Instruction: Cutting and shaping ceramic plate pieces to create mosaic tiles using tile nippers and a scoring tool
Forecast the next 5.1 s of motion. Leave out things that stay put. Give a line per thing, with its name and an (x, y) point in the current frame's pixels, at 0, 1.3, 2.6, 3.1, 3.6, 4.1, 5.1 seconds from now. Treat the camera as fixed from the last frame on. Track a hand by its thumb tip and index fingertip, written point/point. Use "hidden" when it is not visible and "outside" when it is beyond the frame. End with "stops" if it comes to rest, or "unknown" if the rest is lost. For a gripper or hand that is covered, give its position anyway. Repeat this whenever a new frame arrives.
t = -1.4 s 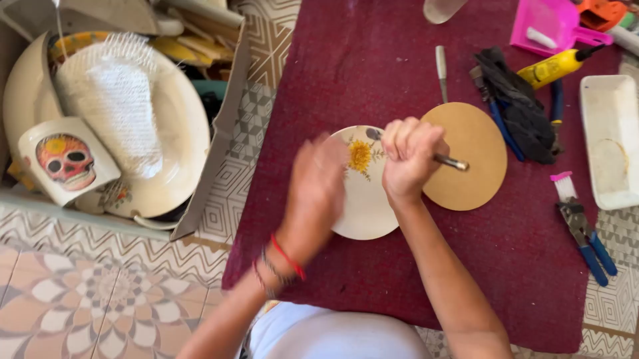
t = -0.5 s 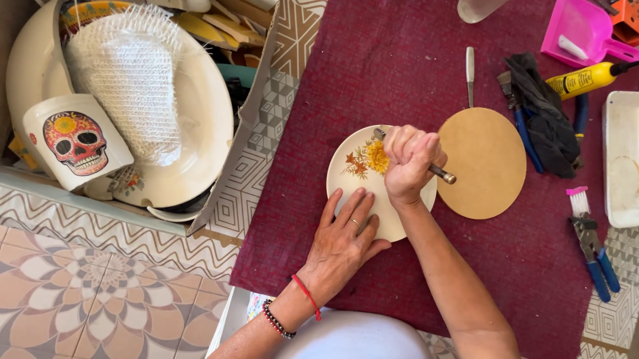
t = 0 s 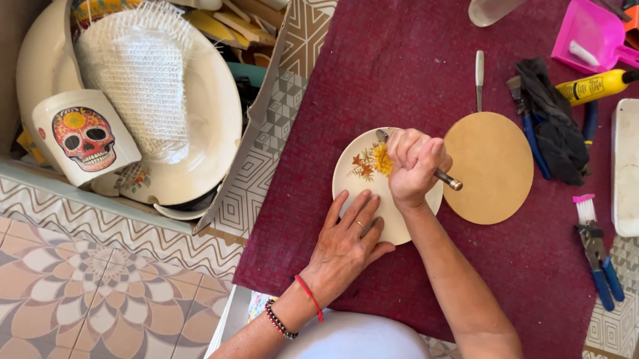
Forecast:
dark-handled scoring tool: (436, 173) (428, 177) (445, 242) (449, 257) (484, 216) (402, 76) (402, 95)
left hand: (396, 243)/(378, 223) (394, 243)/(380, 219) (397, 242)/(380, 220) (396, 243)/(383, 221) (395, 246)/(384, 220) (383, 239)/(382, 229) (424, 249)/(433, 241)
right hand: (439, 141)/(413, 164) (426, 142)/(402, 174) (448, 211)/(424, 237) (449, 223)/(427, 255) (466, 194)/(465, 220) (407, 88)/(401, 73) (586, 283)/(617, 250)

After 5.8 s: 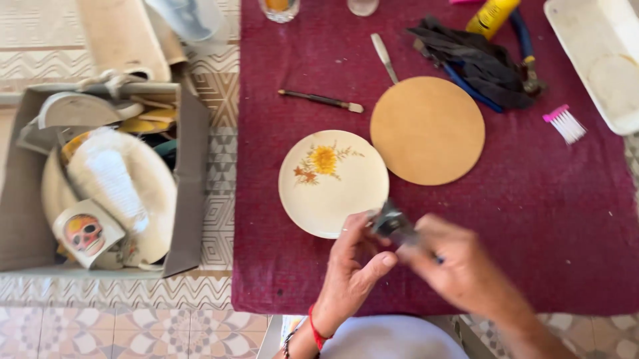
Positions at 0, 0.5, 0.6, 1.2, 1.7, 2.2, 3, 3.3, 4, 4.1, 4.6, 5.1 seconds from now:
cream plate with yellow flower: (333, 183) (333, 183) (333, 183) (333, 183) (337, 180) (295, 149) (281, 146) (292, 150) (308, 168) stops
blue-handled tile nippers: (409, 239) (368, 239) (362, 238) (406, 253) (422, 241) (400, 250) (371, 236) (370, 239) (380, 232) (381, 230) (386, 222) (387, 227)
left hand: (392, 258)/(382, 212) (350, 230)/(355, 238) (364, 239)/(348, 242) (376, 280)/(381, 253) (303, 191)/(284, 177) (235, 168)/(236, 162) (222, 180)/(220, 170) (232, 181)/(226, 171) (265, 184)/(259, 171) (264, 185)/(258, 173) (268, 192)/(262, 182) (268, 192)/(261, 183)
right hand: (403, 250)/(401, 253) (372, 284)/(391, 284) (366, 289)/(390, 288) (416, 313)/(426, 311) (428, 306)/(428, 315) (407, 287)/(397, 293) (386, 277)/(373, 277) (401, 285)/(385, 285) (417, 274)/(411, 270) (416, 268)/(412, 269) (411, 257)/(416, 255) (425, 272)/(416, 264)

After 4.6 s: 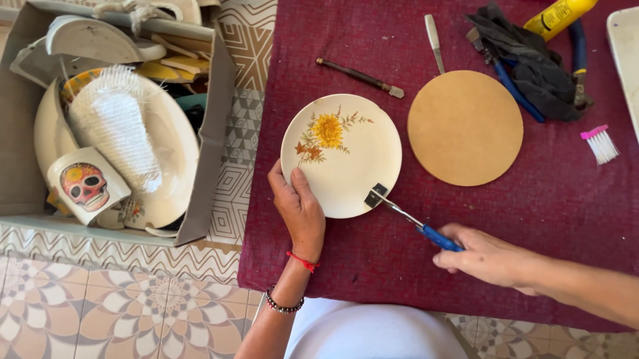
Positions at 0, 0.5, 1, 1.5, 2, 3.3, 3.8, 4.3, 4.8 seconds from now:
cream plate with yellow flower: (341, 156) (341, 156) (341, 155) (341, 152) (329, 125) (321, 125) (302, 130) (304, 139) (309, 150)
blue-handled tile nippers: (414, 221) (413, 226) (415, 228) (418, 222) (438, 185) (427, 210) (417, 217) (413, 212) (413, 206)
left hand: (295, 173)/(287, 160) (294, 173)/(286, 161) (295, 172)/(285, 161) (293, 168)/(290, 157) (295, 161)/(268, 138) (288, 163)/(287, 144) (337, 177)/(311, 156) (349, 184)/(325, 170) (346, 190)/(323, 175)
right hand: (436, 260)/(439, 258) (446, 276)/(434, 266) (446, 276)/(440, 270) (453, 254)/(434, 231) (490, 221)/(473, 177) (443, 243)/(432, 250) (435, 251)/(420, 256) (437, 247)/(422, 251) (436, 243)/(422, 233)

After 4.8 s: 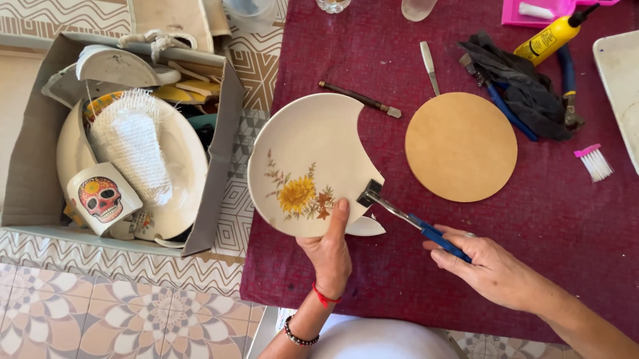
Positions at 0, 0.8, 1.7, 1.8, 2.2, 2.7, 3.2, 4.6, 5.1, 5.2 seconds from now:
cream plate with yellow flower: (310, 165) (316, 160) (316, 163) (313, 162) (309, 162) (303, 160) (304, 162) (329, 183) stops
blue-handled tile nippers: (411, 219) (409, 213) (403, 214) (405, 212) (432, 210) (440, 210) (446, 199) (437, 206) (431, 209) (430, 209)
left hand: (346, 203)/(324, 189) (332, 198)/(329, 190) (305, 185)/(292, 175) (303, 186)/(288, 174) (297, 188)/(282, 175) (292, 191)/(273, 172) (291, 192)/(276, 173) (289, 196)/(300, 194) (290, 196)/(296, 186) (295, 197)/(302, 194)
right hand: (434, 256)/(421, 247) (444, 248)/(435, 247) (437, 253)/(422, 252) (441, 244)/(431, 243) (461, 237)/(467, 245) (478, 238)/(464, 201) (477, 227)/(466, 192) (469, 232)/(461, 233) (465, 233)/(455, 240) (466, 234)/(452, 228)

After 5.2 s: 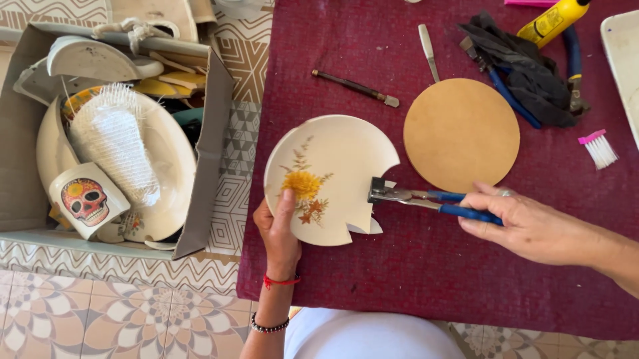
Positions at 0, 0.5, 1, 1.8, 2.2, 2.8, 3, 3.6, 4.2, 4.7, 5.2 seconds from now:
cream plate with yellow flower: (326, 177) (325, 179) (326, 184) (330, 184) (329, 184) (330, 185) (329, 184) (300, 185) (277, 166) (275, 139) (282, 140)
blue-handled tile nippers: (429, 200) (420, 214) (413, 224) (415, 221) (415, 220) (414, 220) (413, 218) (414, 218) (413, 194) (433, 191) (450, 204)
left hand: (289, 192)/(296, 189) (286, 183)/(290, 168) (286, 184)/(292, 180) (301, 192)/(297, 175) (301, 191)/(295, 176) (302, 191)/(297, 177) (301, 190)/(296, 178) (297, 188)/(292, 172) (274, 171)/(264, 158) (269, 150)/(265, 133) (286, 184)/(253, 155)
right hand: (466, 226)/(451, 220) (453, 244)/(444, 222) (444, 258)/(428, 245) (435, 247)/(437, 202) (452, 247)/(444, 236) (457, 248)/(447, 238) (458, 246)/(446, 235) (452, 243)/(451, 233) (455, 222)/(454, 202) (483, 213)/(458, 177) (503, 232)/(480, 189)

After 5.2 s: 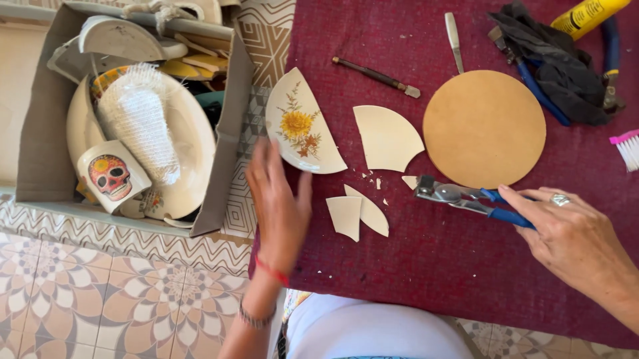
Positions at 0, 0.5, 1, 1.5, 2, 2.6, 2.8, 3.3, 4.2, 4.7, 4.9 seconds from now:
dark-handled scoring tool: (376, 76) (376, 76) (376, 76) (376, 76) (376, 76) (376, 76) (370, 75) (436, 148) (379, 195) (365, 197) (365, 192)
blue-handled tile nippers: (471, 200) (526, 195) (533, 197) stops
leaf-shaped ceramic shard: (370, 212) (370, 212) (370, 212) (359, 198) (356, 174) (374, 140) stops
large fan-shaped ceramic shard: (387, 138) (387, 138) (398, 145) (365, 100) (297, 189) (343, 208) (362, 206) (369, 209) stops
small four-sided ceramic shard: (344, 215) (369, 207) (374, 188) (376, 181) (371, 163) (381, 124) (387, 123) stops
left hand: (305, 172)/(275, 140) (368, 206)/(371, 183) (380, 132)/(404, 110) (340, 82)/(351, 70) (277, 189)/(283, 180) (347, 235)/(308, 195) (365, 242)/(338, 214) (363, 245)/(356, 231) (351, 236)/(362, 225) stops
right hand: (525, 233)/(503, 187) (531, 224)/(554, 201) (496, 211)/(513, 200) (376, 207)/(374, 205) (380, 168)/(384, 169) (381, 116)/(396, 119) (383, 99)/(376, 74) (409, 133)/(421, 146) (379, 179)/(378, 201) (364, 189)/(374, 204) (369, 174)/(375, 199)

